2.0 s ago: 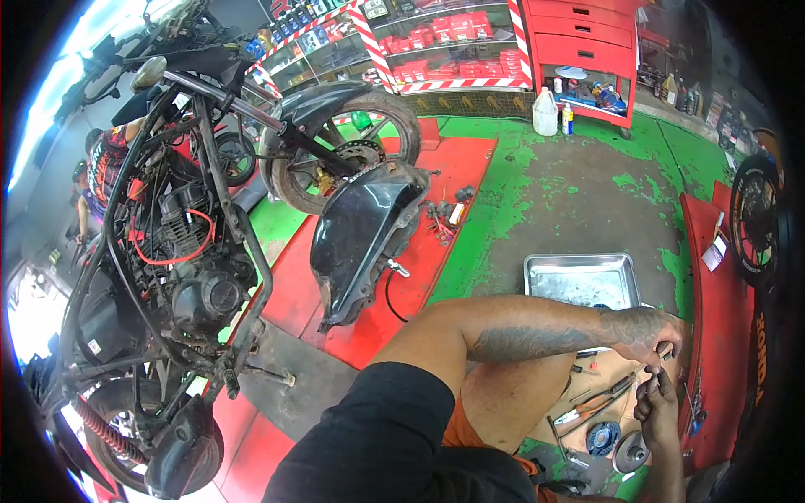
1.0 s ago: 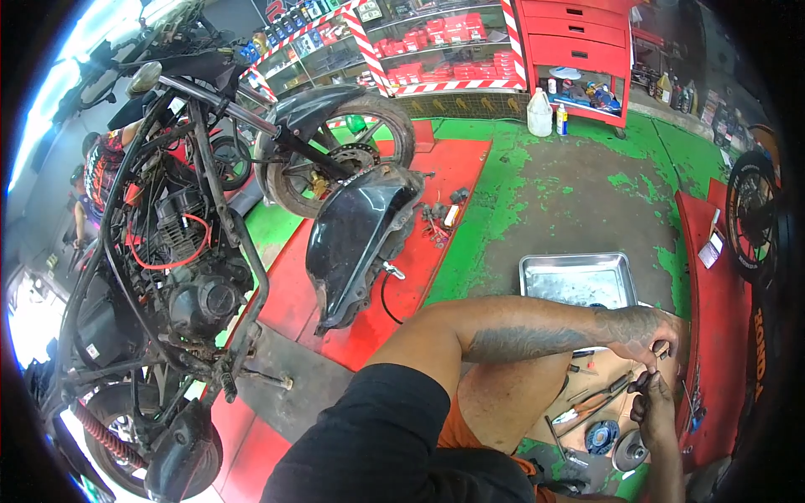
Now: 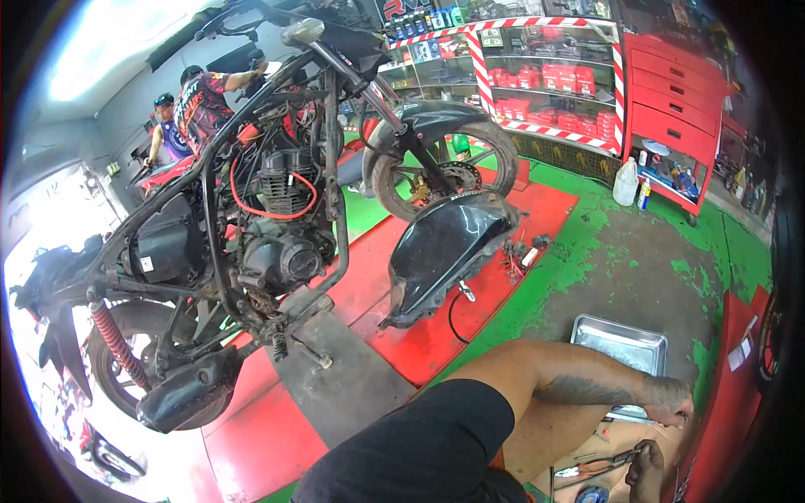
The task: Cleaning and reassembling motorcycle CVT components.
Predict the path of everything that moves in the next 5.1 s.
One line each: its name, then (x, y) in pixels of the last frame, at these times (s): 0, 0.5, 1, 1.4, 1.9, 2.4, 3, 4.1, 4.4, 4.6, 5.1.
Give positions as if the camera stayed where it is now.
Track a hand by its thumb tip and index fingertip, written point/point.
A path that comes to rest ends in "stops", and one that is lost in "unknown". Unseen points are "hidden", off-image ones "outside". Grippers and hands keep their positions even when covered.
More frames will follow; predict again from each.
blue round clutch plate: (592, 497) (592, 497) (592, 497) (592, 497) (592, 497) (592, 497) (592, 497) (592, 495) outside outside (592, 502)
curved blue clutch shoe: hidden hidden hidden hidden hidden hidden hidden (607, 468) (625, 489) (620, 485) (606, 474)
curved blue clutch shoe: hidden hidden hidden hidden hidden hidden hidden hidden hidden (624, 501) outside
left hand: (679, 427)/(676, 424) (675, 438)/(675, 431) (653, 455)/(668, 449) (659, 375)/(651, 371) (656, 360)/(650, 357) (649, 355)/(649, 352) (597, 481)/(609, 479) (621, 463)/(613, 464) (605, 497)/(596, 496) (606, 500)/(603, 495) (623, 464)/(613, 465)
right hand: (645, 448)/(637, 449) (660, 446)/(653, 446) (661, 442)/(646, 448) unknown

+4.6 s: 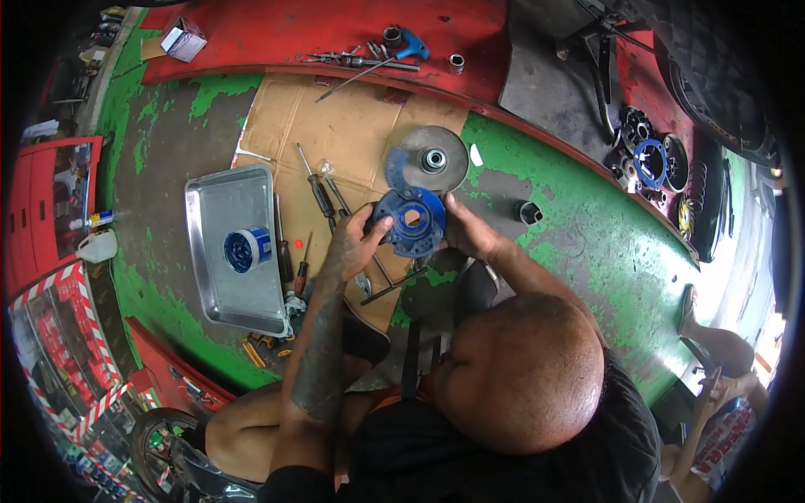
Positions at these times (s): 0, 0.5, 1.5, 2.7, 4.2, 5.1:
blue round clutch plate: (411, 220) (405, 216) (442, 214) (412, 214) (434, 227) (444, 234)
curved blue clutch shoe: (372, 183) (361, 210) (389, 218) (374, 231) (403, 204) (360, 223)
curved blue clutch shoe: (396, 169) (449, 190) (443, 171) (475, 207) (485, 201) (437, 203)
left hand: (393, 217)/(389, 216) (339, 195)/(349, 198) (386, 234)/(396, 207) (353, 215)/(355, 220) (403, 215)/(398, 195) (373, 224)/(359, 228)
right hand: (441, 199)/(416, 204) (429, 199)/(406, 208) (454, 196)/(447, 202) (427, 208)/(424, 198) (444, 231)/(443, 222) (454, 225)/(446, 221)

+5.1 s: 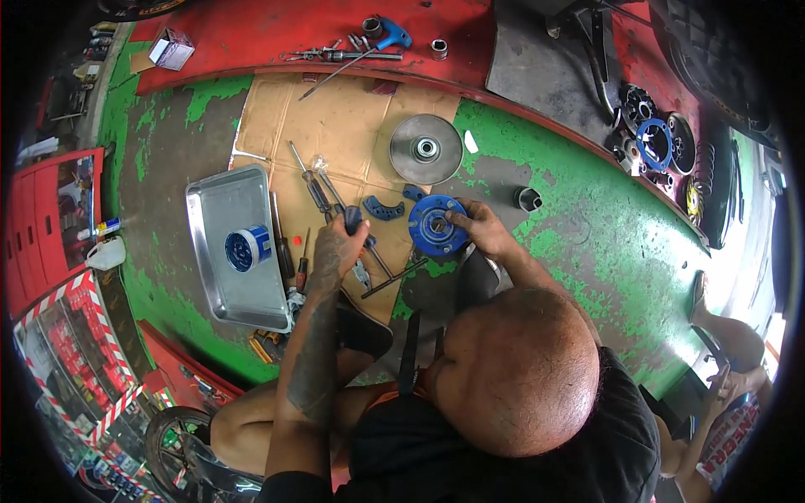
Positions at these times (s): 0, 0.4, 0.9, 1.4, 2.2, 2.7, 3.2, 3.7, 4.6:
blue round clutch plate: (438, 225) (428, 222) (417, 213) (424, 210) (437, 217) (395, 197) stops
small black rubber dampers: hidden hidden (381, 211) (391, 217) (338, 251) (353, 247) (351, 234) (346, 225) (269, 63)
left hand: (365, 219)/(353, 223) (411, 209)/(405, 191) (392, 217)/(392, 209) (398, 230)/(398, 223) (337, 242)/(345, 241) (349, 231)/(355, 237) (335, 228)/(353, 212) (333, 206)/(347, 213) (281, 63)/(280, 55)
right hand: (447, 216)/(440, 212) (435, 212)/(426, 207) (431, 208)/(422, 200) (437, 208)/(430, 197) (449, 217)/(444, 204) (420, 194)/(417, 180) (414, 220)/(413, 211) (442, 261)/(439, 250) (446, 265)/(443, 255)

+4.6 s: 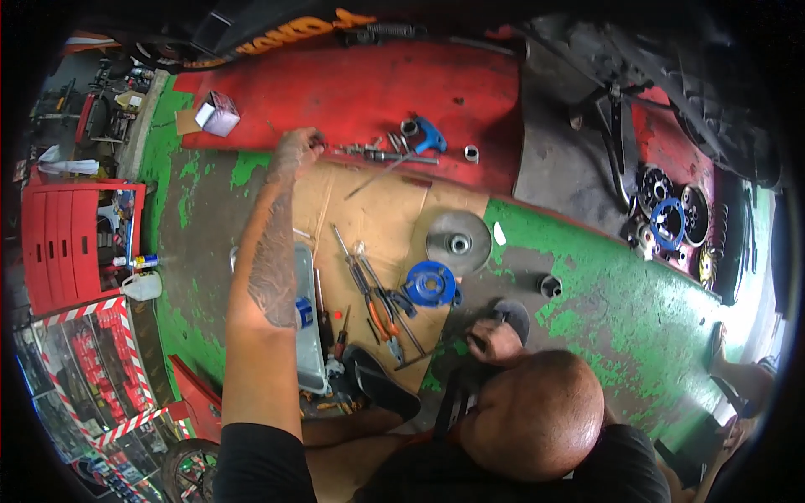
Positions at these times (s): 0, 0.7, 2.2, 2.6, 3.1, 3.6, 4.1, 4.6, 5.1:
blue round clutch plate: (429, 284) (431, 282) (466, 299) (493, 297) (555, 297) (522, 272) (416, 285) (302, 308) (285, 308)
blue grease tub: (303, 313) (303, 313) (303, 313) (283, 313) (458, 316) (482, 301) stops
curved blue clutch shoe: (402, 303) (402, 303) (402, 303) (402, 303) (413, 308) (424, 313) (315, 322) (316, 332) (314, 324)
curved blue clutch shoe: (457, 298) (457, 298) hidden hidden hidden hidden hidden hidden (302, 287)
left hand: (325, 145)/(324, 136) (431, 288)/(406, 272) (432, 303)/(418, 271) (302, 321)/(255, 300) (459, 334)/(454, 283) (422, 317)/(428, 301) (310, 333)/(310, 320) (322, 334)/(313, 325) (290, 368)/(274, 376)
right hand: (473, 343)/(472, 334) (466, 332)/(467, 309) (467, 294)/(458, 283) (498, 293)/(490, 281) (562, 293)/(556, 275) (529, 267)/(528, 249) (422, 275)/(421, 240) (300, 311)/(304, 293) (296, 300)/(309, 277)

